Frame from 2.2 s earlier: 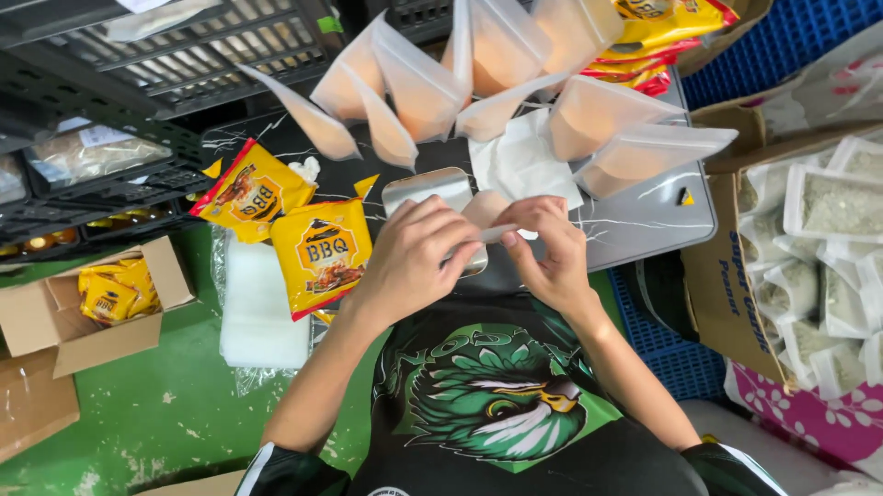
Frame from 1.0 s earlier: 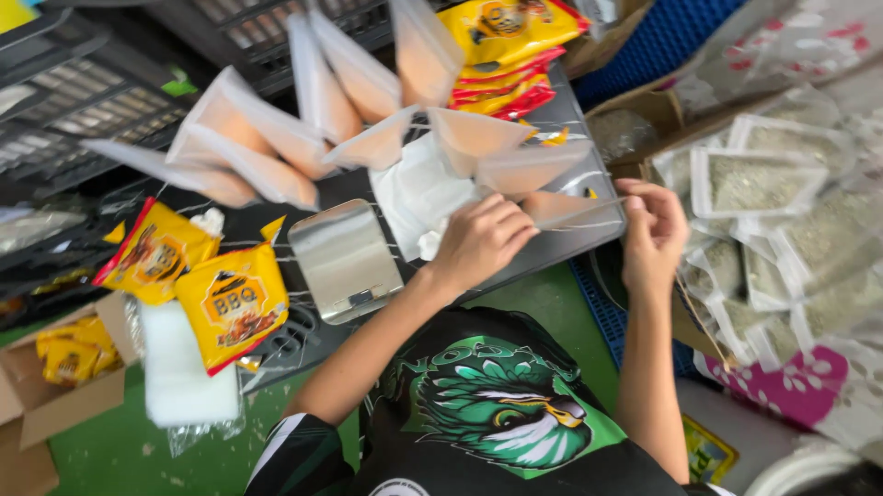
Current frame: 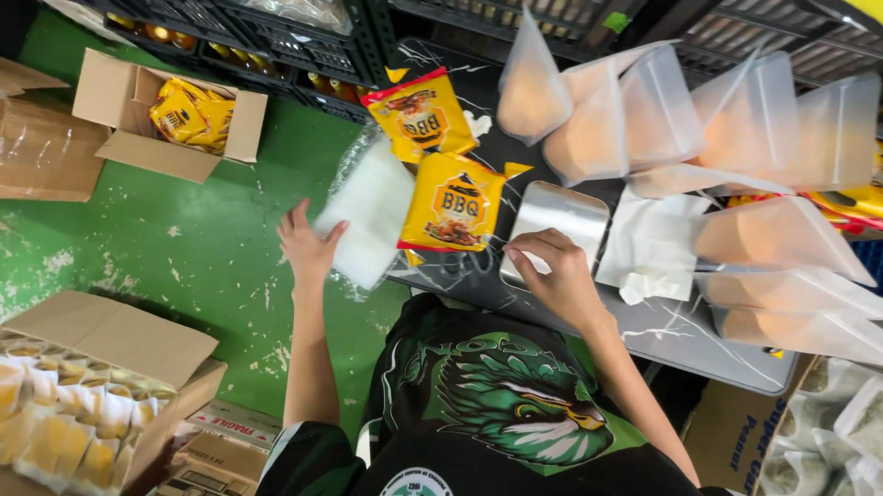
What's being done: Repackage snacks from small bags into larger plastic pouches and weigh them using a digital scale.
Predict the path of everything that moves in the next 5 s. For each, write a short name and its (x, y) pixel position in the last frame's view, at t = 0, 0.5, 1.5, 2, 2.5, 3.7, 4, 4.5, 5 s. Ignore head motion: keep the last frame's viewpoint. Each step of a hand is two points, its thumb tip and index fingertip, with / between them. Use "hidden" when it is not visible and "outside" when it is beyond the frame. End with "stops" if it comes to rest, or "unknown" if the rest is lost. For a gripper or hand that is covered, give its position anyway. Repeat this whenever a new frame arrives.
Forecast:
translucent zip pouch: (367, 209) (367, 209) (367, 209) (369, 209) (345, 198) (203, 314) (217, 355) (239, 329) (236, 327)
left hand: (344, 223)/(313, 204) (330, 219)/(323, 216) (374, 176)/(363, 158) (365, 172)/(360, 172) (318, 164)/(318, 161) (284, 311)/(281, 305) (309, 309)/(301, 309) (302, 304)/(305, 311) (316, 313)/(316, 308)
right hand: (511, 252)/(506, 252) (383, 262)/(380, 259) (360, 297)/(349, 265) (353, 292)/(341, 269) (337, 290)/(328, 273) (270, 318)/(244, 287) (297, 305)/(270, 304) (310, 300)/(283, 295) (315, 305)/(296, 304)

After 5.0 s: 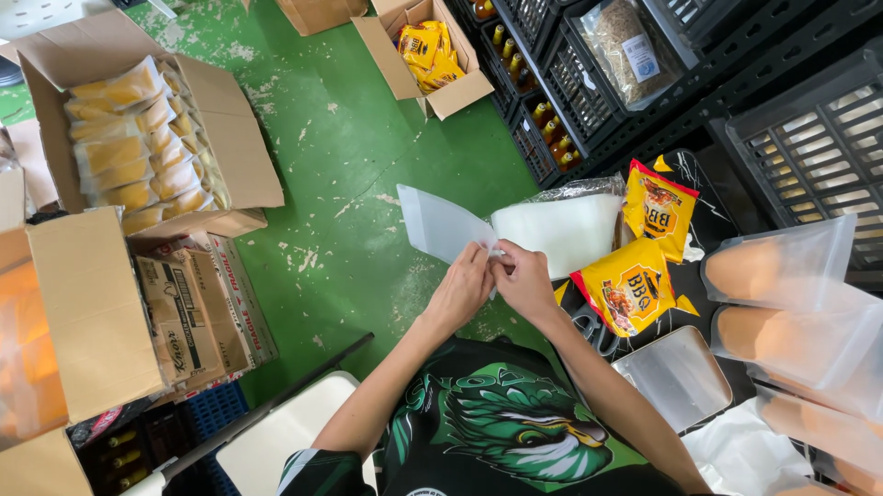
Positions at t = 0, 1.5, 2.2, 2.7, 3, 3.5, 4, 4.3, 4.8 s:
translucent zip pouch: (444, 226) (501, 201) (545, 201) (568, 210) (582, 223) (585, 237) (539, 250) (547, 267) (600, 315)
yellow BBQ powder bag: (628, 287) (628, 287) (628, 287) (628, 287) (628, 287) (628, 287) (628, 287) (635, 300) (666, 321)
left hand: (488, 269)/(486, 265) (451, 172)/(442, 147) (499, 161)/(504, 145) (532, 162)/(536, 158) (541, 173)/(535, 177) (531, 174)/(544, 156) (583, 247)/(596, 223) (600, 261)/(596, 250) (632, 349)/(683, 321)
right hand: (496, 263)/(483, 250) (525, 240)/(537, 216) (555, 246)/(566, 232) (568, 251)/(586, 240) (575, 263)/(596, 256) (605, 285)/(610, 270) (665, 324)/(661, 316) (653, 310)/(645, 324) (658, 348)/(645, 339)

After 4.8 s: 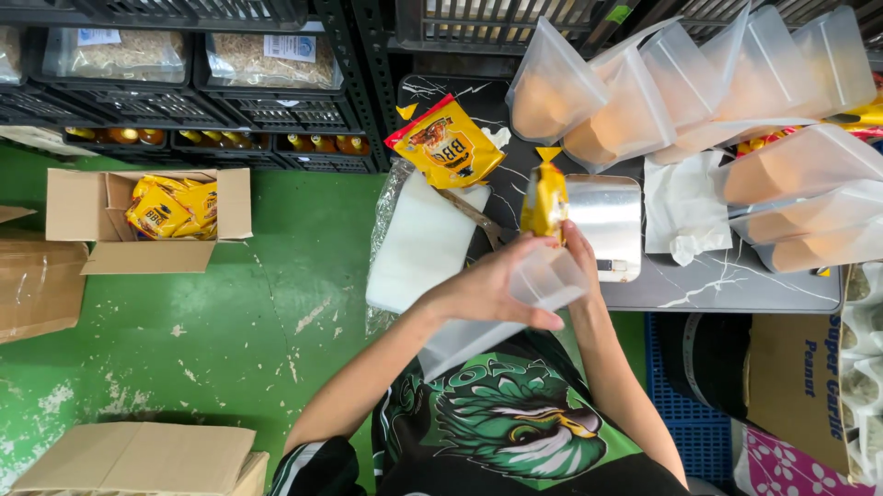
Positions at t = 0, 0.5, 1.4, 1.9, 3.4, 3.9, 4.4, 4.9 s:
translucent zip pouch: (508, 306) (520, 307) (467, 251) (478, 254) (458, 248) stops
yellow BBQ powder bag: (545, 201) (598, 231) (635, 211) (592, 199) (500, 228) (509, 232) (497, 228) (506, 230)
left hand: (552, 330)/(552, 241) (552, 351)/(558, 240) (510, 302)/(481, 186) (521, 302)/(476, 176) (515, 260)/(421, 207) (518, 253)/(428, 204) (509, 256)/(418, 204) (507, 258)/(430, 206)
right hand: (563, 225)/(550, 224) (589, 232)/(562, 215) (660, 227)/(618, 189) (618, 212)/(640, 142) (521, 225)/(502, 139) (528, 213)/(492, 158) (540, 209)/(473, 163) (555, 220)/(505, 183)

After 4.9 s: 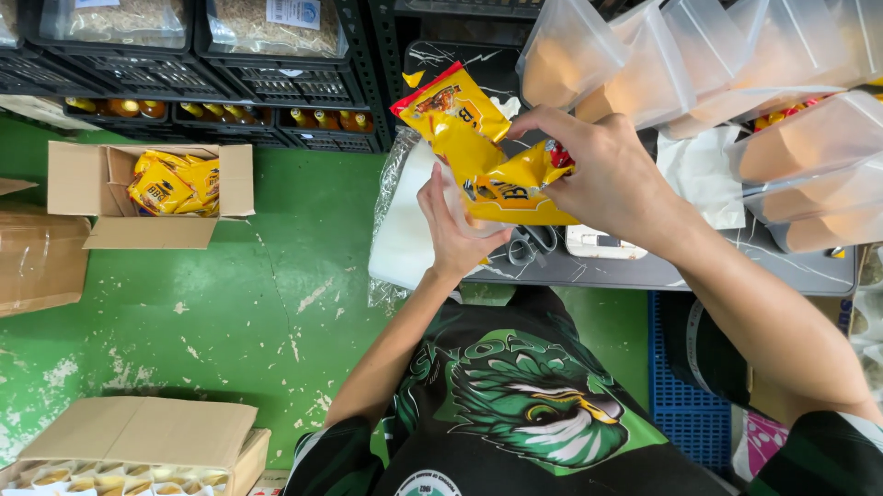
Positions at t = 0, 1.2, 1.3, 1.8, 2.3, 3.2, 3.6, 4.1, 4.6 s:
translucent zip pouch: (469, 211) (655, 174) (666, 173) (721, 167) (697, 177) (701, 171) (701, 171) (695, 175) (687, 173)
yellow BBQ powder bag: (516, 186) (801, 166) (812, 163) (840, 151) (828, 149) (865, 132) (845, 139) (842, 123) (840, 117)
left hand: (514, 227)/(436, 170) (674, 214)/(648, 132) (679, 214)/(659, 131) (721, 201)/(689, 115) (722, 209)/(653, 125) (630, 182)/(597, 130) (671, 125)/(673, 108) (738, 124)/(739, 112) (726, 131)/(721, 123)
right hand: (567, 179)/(516, 137) (821, 178)/(852, 139) (835, 182)/(868, 147) (839, 161)/(870, 140) (857, 157)/(819, 132) (870, 155)/(832, 136) (844, 188)/(836, 155) (842, 174)/outside (842, 164)/(872, 108)

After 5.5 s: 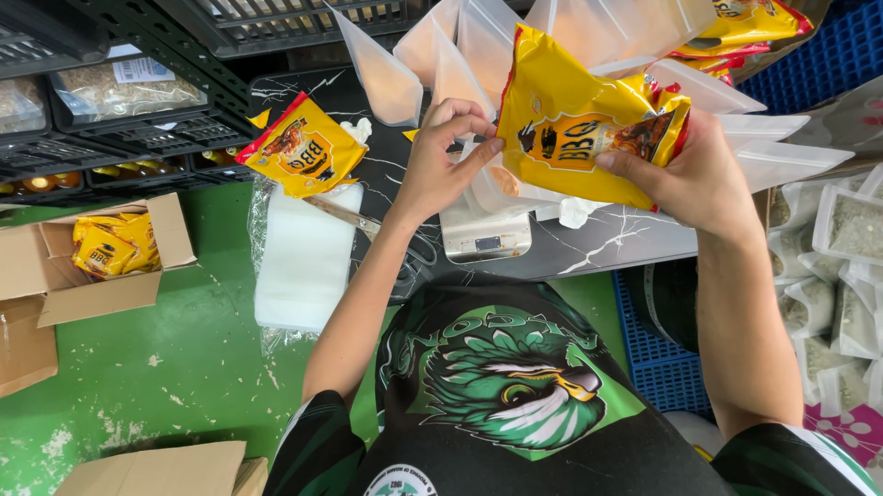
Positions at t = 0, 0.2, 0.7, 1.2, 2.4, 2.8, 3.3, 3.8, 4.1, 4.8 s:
yellow BBQ powder bag: (585, 124) (583, 124) (583, 122) (581, 121) (585, 116) (617, 101) (627, 102) (631, 106) (620, 109) (581, 119)
left hand: (501, 143)/(497, 139) (498, 142)/(495, 139) (497, 142)/(494, 140) (496, 144)/(493, 142) (506, 149)/(507, 139) (494, 136)/(499, 134) (474, 134)/(465, 147) (464, 127)/(464, 150) (495, 140)/(505, 126) (507, 147)/(503, 148)
right hand: (599, 158)/(604, 123) (601, 156)/(601, 122) (597, 156)/(600, 118) (593, 156)/(597, 113) (595, 155)/(606, 113) (620, 145)/(627, 102) (630, 144)/(631, 107) (632, 151)/(637, 109) (623, 152)/(635, 107) (597, 153)/(601, 112)

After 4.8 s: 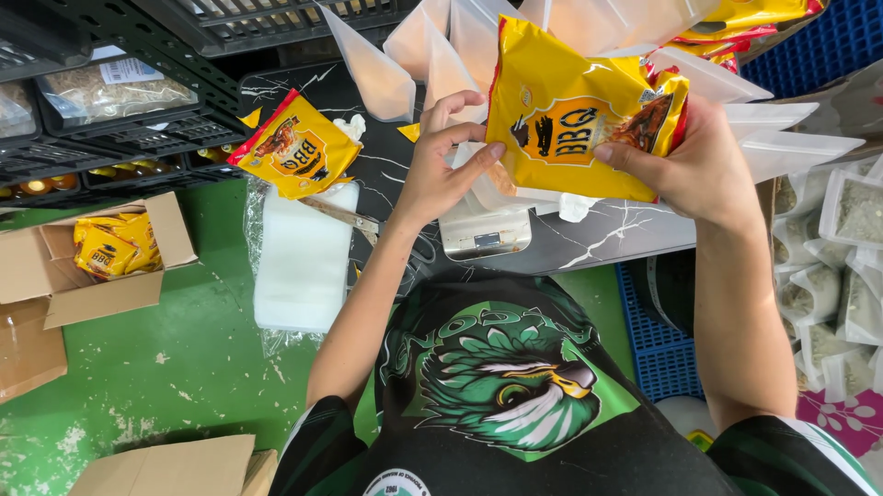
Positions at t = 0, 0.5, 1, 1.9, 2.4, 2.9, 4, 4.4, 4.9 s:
yellow BBQ powder bag: (579, 117) (576, 120) (579, 119) (617, 104) (615, 112) (648, 116) (591, 118) stops
left hand: (503, 147)/(499, 147) (491, 140)/(503, 145) (494, 139)/(505, 144) (480, 126)/(497, 114) (454, 130)/(472, 126) (488, 135)/(503, 130) (502, 147)/(502, 146) stops
right hand: (596, 153)/(601, 109) (593, 153)/(600, 123) (595, 151)/(611, 127) (616, 142)/(613, 112) (624, 147)/(606, 133) (640, 159)/(656, 120) (600, 149)/(624, 106) (599, 148)/(620, 112) (596, 151)/(621, 118)

